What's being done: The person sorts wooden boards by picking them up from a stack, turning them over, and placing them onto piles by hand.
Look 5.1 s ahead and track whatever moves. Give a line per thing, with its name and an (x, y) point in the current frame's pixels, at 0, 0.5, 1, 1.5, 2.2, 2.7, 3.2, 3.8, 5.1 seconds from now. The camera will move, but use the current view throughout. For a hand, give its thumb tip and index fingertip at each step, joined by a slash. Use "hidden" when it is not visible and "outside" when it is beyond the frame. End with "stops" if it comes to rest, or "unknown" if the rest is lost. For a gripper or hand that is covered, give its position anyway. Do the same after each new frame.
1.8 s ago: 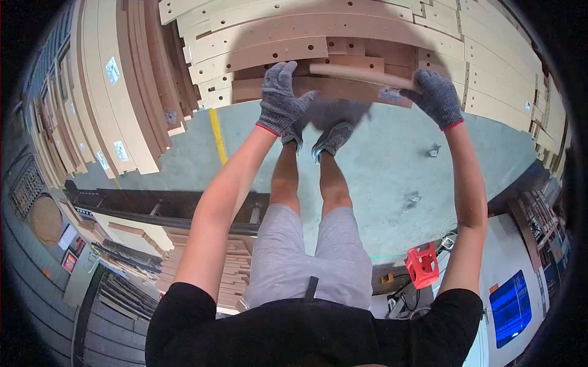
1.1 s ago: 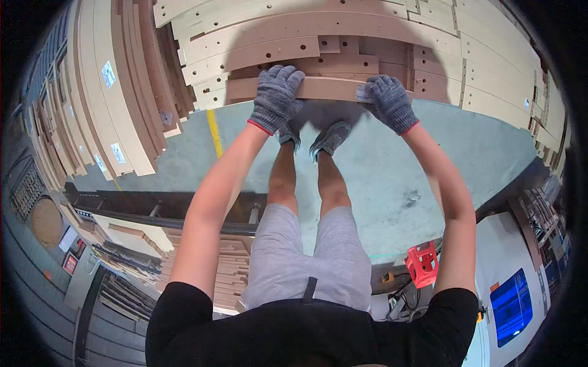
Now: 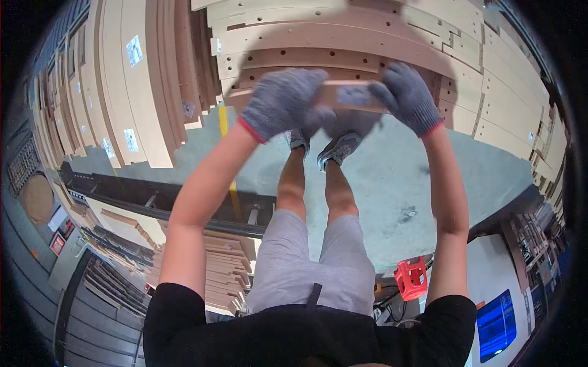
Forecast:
short wooden board with holes and label: (331, 95) (351, 101) (338, 98) (337, 96) (336, 97) hidden hidden hidden hidden
long wooden board with holes and label: (349, 38) (349, 38) (349, 38) (349, 38) (350, 26) (342, 102) (339, 102) (414, 119) (414, 119)
short wooden board with holes and label: (308, 58) (308, 58) (308, 58) (308, 58) (308, 58) (308, 58) (308, 58) (307, 62) (324, 103)
left hand: (321, 102)/(319, 80) (360, 107)/(365, 91) (328, 100)/(332, 86) (333, 103)/(332, 72) (317, 28)/outside (304, 106)/(298, 76) (305, 104)/(304, 78) (254, 65)/(251, 45) (269, 99)/(264, 57)
right hand: (374, 88)/(388, 85) (398, 119)/(408, 97) (395, 112)/(400, 90) (409, 61)/(402, 34) (414, 49)/(413, 27) (401, 117)/(401, 93) (338, 104)/(346, 73) (369, 69)/(359, 39) (389, 110)/(393, 79)

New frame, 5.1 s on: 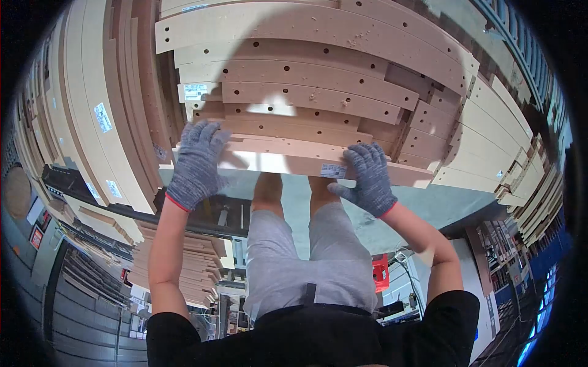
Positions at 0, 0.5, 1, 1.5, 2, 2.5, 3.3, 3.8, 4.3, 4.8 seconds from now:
medium wooden board with holes and label: (312, 97) (304, 102) (311, 107) (313, 107) (313, 107) (309, 111) (308, 173) (306, 174) (304, 173) hidden
medium wooden board with holes and label: (320, 74) (320, 74) (320, 74) (308, 78) (311, 80) (310, 87) (309, 151) (307, 154) (305, 163) (296, 164)
left hand: (232, 169)/(227, 131) (239, 109)/(235, 85) (238, 99)/(228, 87) (223, 87)/(218, 62) (223, 90)/(221, 70) (244, 114)/(244, 68) (239, 172)/(249, 130) (245, 179)/(247, 134) (245, 178)/(245, 144) (252, 175)/(253, 148)
right hand: (340, 181)/(349, 153) (362, 129)/(366, 106) (376, 119)/(375, 103) (403, 110)/(389, 82) (411, 106)/(403, 87) (374, 127)/(376, 89) (376, 179)/(375, 145) (363, 189)/(373, 147) (366, 183)/(374, 158) (310, 178)/(312, 148)

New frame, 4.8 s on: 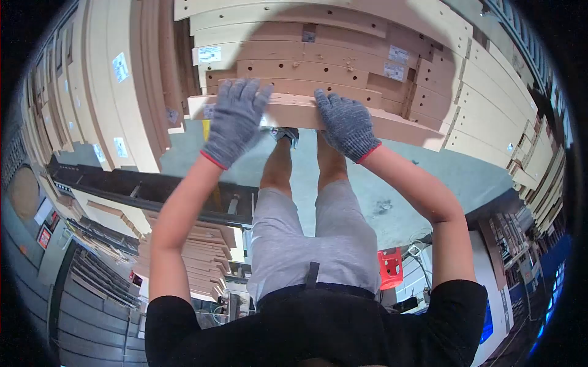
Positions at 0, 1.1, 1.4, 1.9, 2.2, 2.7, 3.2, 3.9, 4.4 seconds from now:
long wooden board with holes and label: (386, 126) (295, 129) (284, 143) (127, 292) (133, 321) (106, 320) (67, 287) (67, 284) (67, 281)
short wooden board with holes and label: hidden hidden hidden hidden hidden (102, 307) (75, 289) stops
medium wooden board with holes and label: (308, 113) (295, 126) (290, 147) (128, 317) (136, 338) (96, 334) (39, 107) (94, 75) (77, 85)
left hand: (263, 121)/(265, 88) (298, 137)/(301, 116) (292, 170)/(281, 137) (131, 303)/(130, 274) (131, 326)/(119, 309) (98, 315)/(87, 300) (71, 307)/(64, 287) unknown
right hand: (323, 128)/(323, 95) (297, 139)/(292, 114) (281, 184)/(273, 136) (133, 346)/(126, 311) (144, 337)/(123, 308) (93, 321)/(85, 303) (29, 107)/(38, 92) (88, 89)/(99, 67) (77, 104)/(77, 74)

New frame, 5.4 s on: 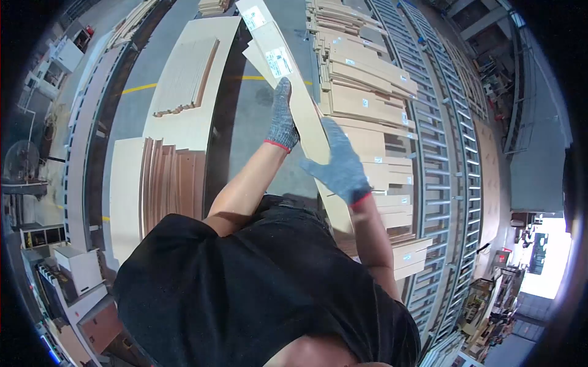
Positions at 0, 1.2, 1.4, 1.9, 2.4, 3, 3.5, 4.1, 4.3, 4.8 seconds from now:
short wooden board with label: hidden hidden hidden (322, 22) outside hidden hidden hidden hidden hidden
short wooden board with holes and label: hidden hidden hidden (316, 19) outside hidden hidden hidden hidden hidden
long wooden board with holes and label: (312, 142) (318, 64) (329, 54) (316, 31) (301, 8) hidden hidden hidden hidden hidden
short wooden board with holes and label: hidden hidden (322, 43) (301, 11) outside hidden hidden hidden hidden hidden
medium wooden board with holes and label: (294, 87) (312, 37) (336, 30) (405, 138) (380, 117) (332, 142) (342, 150) (336, 159) (336, 162) (341, 168)
left hand: (283, 79)/(301, 84) (304, 37)/(313, 38) (318, 33)/(323, 36) outside/(302, 0) outside unknown
right hand: (311, 156)/(330, 119) (334, 72)/(340, 55) (350, 62)/(356, 47) (407, 128)/(406, 129) (381, 103)/(378, 105) (331, 131)/(325, 145) (335, 139)/(332, 150) (331, 150)/(326, 163) (329, 154)/(324, 165) (329, 158)/(328, 167)

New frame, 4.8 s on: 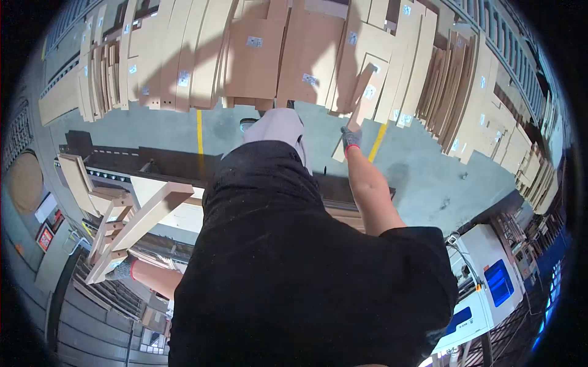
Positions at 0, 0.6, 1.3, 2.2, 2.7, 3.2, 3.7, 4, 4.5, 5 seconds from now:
short wooden board with label: hidden hidden hidden hidden hidden hidden (118, 205) (113, 216) (110, 206) (107, 194)
long wooden board with holes and label: hidden hidden hidden (128, 211) (102, 226) (119, 214) (131, 213) (132, 218) (134, 209) (131, 200)
short wooden board with holes and label: hidden hidden hidden (98, 226) (93, 229) (101, 215) (88, 155) (194, 83) (249, 75) (269, 72)
medium wooden board with holes and label: (358, 114) (352, 47) (347, 44) outside stops
right hand: (341, 127)/(350, 125) (347, 81)/(359, 78) (332, 75)/(359, 76) (121, 194)/(106, 168) (129, 223)/(104, 206) (132, 227)/(121, 210) (130, 188)/(126, 169) (204, 118)/(215, 113) (249, 94)/(250, 106) (266, 87)/(269, 98)

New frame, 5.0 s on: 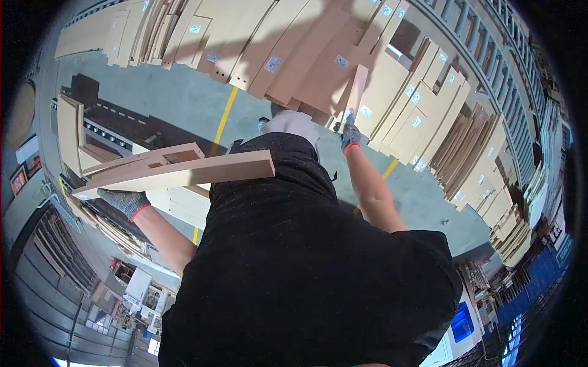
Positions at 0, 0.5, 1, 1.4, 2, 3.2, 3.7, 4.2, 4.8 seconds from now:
short wooden board with label: (142, 158) (142, 153) (117, 120) (97, 102) (77, 112) (57, 127) (58, 126) (59, 128) (57, 133)
long wooden board with holes and label: (175, 175) (174, 171) (140, 139) (111, 119) (90, 123) (63, 134) (65, 135) (67, 136) (63, 142)
short wooden board with holes and label: (355, 98) (353, 95) (344, 90) (292, 75) (219, 29) (120, 29) (133, 23) (125, 27) (129, 23)
left hand: (99, 188)/(104, 167) (99, 184)/(104, 163) (80, 142)/(89, 126) (64, 121)/(74, 107) (53, 133)/(60, 121) (41, 140)/(46, 131) (41, 140)/(46, 132) (43, 141)/(48, 134) (42, 143)/(46, 139)
right hand: (351, 111)/(342, 119) (347, 108)/(337, 116) (339, 104)/(329, 117) (281, 92)/(282, 101) (213, 49)/(215, 64) (112, 42)/(120, 51) (121, 44)/(133, 48) (115, 50)/(124, 47) (120, 46)/(122, 35)

